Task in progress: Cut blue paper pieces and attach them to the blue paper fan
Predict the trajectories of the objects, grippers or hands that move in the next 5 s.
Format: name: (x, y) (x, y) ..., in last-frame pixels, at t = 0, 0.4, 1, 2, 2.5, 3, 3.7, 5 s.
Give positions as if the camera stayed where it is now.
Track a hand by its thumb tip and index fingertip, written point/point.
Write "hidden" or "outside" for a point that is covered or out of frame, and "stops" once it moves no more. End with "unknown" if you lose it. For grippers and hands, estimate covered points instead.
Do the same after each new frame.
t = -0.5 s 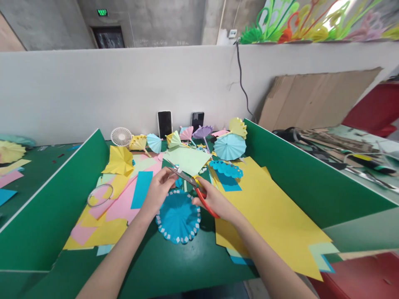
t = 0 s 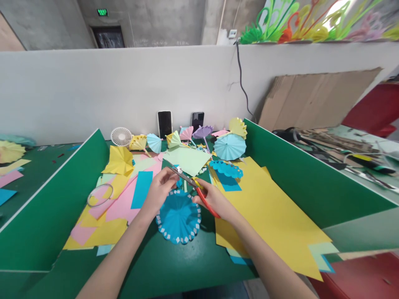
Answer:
scissors with red and yellow handles: (195, 183) (195, 183) (200, 182) (207, 195) (211, 196) stops
thin roll of double-sided tape: (166, 176) (166, 176) (158, 171) (152, 179) stops
left hand: (179, 175)/(178, 178) (179, 174)/(178, 177) (163, 169)/(167, 161) (161, 178)/(163, 177) (171, 204)/(175, 201) (173, 206)/(174, 201) (174, 200)/(177, 198) (181, 197)/(180, 200)
right hand: (188, 199)/(193, 191) (188, 198)/(195, 193) (199, 189)/(205, 181) (214, 189)/(206, 186) (193, 192)/(188, 193) (192, 192)/(190, 196) (190, 189)/(191, 193) (187, 196)/(181, 198)

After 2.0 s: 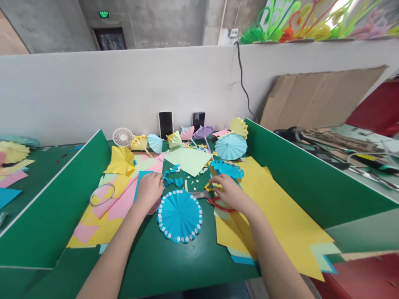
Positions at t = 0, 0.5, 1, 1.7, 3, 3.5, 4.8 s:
blue pleated paper fan with white tabs: (180, 216) (178, 223) (179, 223) (181, 219) (182, 222) (179, 229) (181, 223)
left hand: (162, 178)/(164, 177) (172, 204)/(176, 200) (174, 205)/(175, 201) (175, 199)/(178, 198) (182, 196)/(181, 199) (180, 202)/(178, 205) (179, 198)/(182, 198)
right hand: (215, 189)/(206, 186) (194, 192)/(189, 193) (193, 192)/(191, 196) (191, 189)/(192, 193) (188, 196)/(182, 197) (193, 194)/(187, 193) (193, 187)/(193, 191)

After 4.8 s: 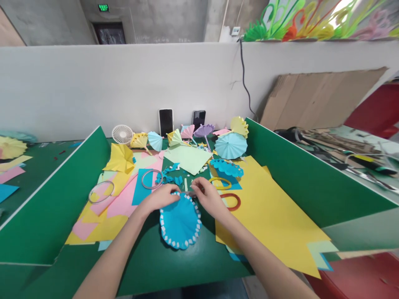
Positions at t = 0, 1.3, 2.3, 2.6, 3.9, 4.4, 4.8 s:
blue pleated paper fan with white tabs: (180, 221) (184, 216) (185, 216) (185, 210) (185, 212) (184, 210) (183, 207)
left hand: (178, 196)/(181, 196) (183, 190)/(183, 194) (186, 194)/(187, 194) (185, 188)/(185, 189) (185, 190)/(185, 190) (181, 187)/(184, 184) (180, 188)/(180, 186)
right hand: (193, 185)/(193, 189) (190, 191)/(183, 192) (191, 188)/(191, 194) (192, 186)/(189, 187) (195, 185)/(194, 189) (199, 180)/(198, 182) (199, 177)/(195, 178)

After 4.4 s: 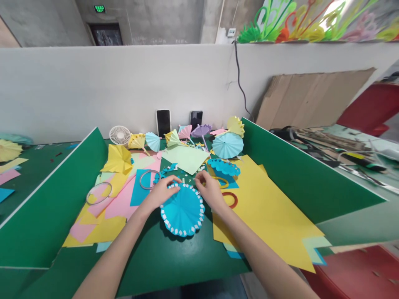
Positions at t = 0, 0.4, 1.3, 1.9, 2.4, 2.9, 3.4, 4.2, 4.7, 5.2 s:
right hand: (197, 180)/(196, 182) (196, 177)/(193, 178) (185, 186)/(183, 188) (186, 187)/(184, 188) (187, 188)/(185, 190) (190, 186)/(188, 190) (197, 180)/(196, 183) (190, 180)/(187, 180) (187, 188)/(186, 187) (187, 190)/(186, 189)

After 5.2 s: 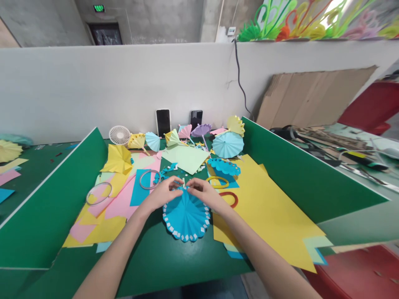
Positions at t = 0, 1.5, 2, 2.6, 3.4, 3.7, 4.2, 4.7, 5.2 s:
left hand: (180, 192)/(184, 185) (183, 190)/(185, 183) (185, 190)/(183, 194) (183, 188)/(180, 190) (181, 186)/(179, 189) (181, 186)/(178, 188) (185, 188)/(184, 190) stops
right hand: (187, 189)/(186, 189) (190, 188)/(186, 187) (189, 189)/(185, 188) (191, 190)/(182, 185) (185, 190)/(180, 183) (186, 189)/(181, 181) (190, 185)/(186, 186) stops

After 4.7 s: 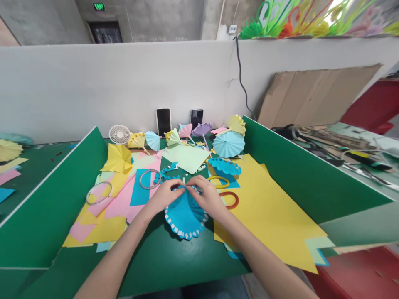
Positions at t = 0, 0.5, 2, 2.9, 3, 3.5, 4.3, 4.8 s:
blue pleated paper fan with white tabs: (186, 213) (186, 214) (184, 214) (180, 218) (179, 219) (176, 223) (186, 226) (185, 224)
left hand: (184, 189)/(187, 190) (183, 190)/(187, 191) (182, 190)/(186, 191) (180, 194)/(182, 196) (180, 194)/(182, 196) (179, 197)/(180, 198) (181, 206)/(183, 196) (181, 200)/(182, 199)
right hand: (188, 186)/(186, 189) (189, 186)/(187, 189) (193, 185)/(193, 187) (184, 192)/(181, 190) (184, 193)/(181, 192) (186, 193)/(180, 196) (185, 201)/(184, 197) (186, 199)/(183, 200)

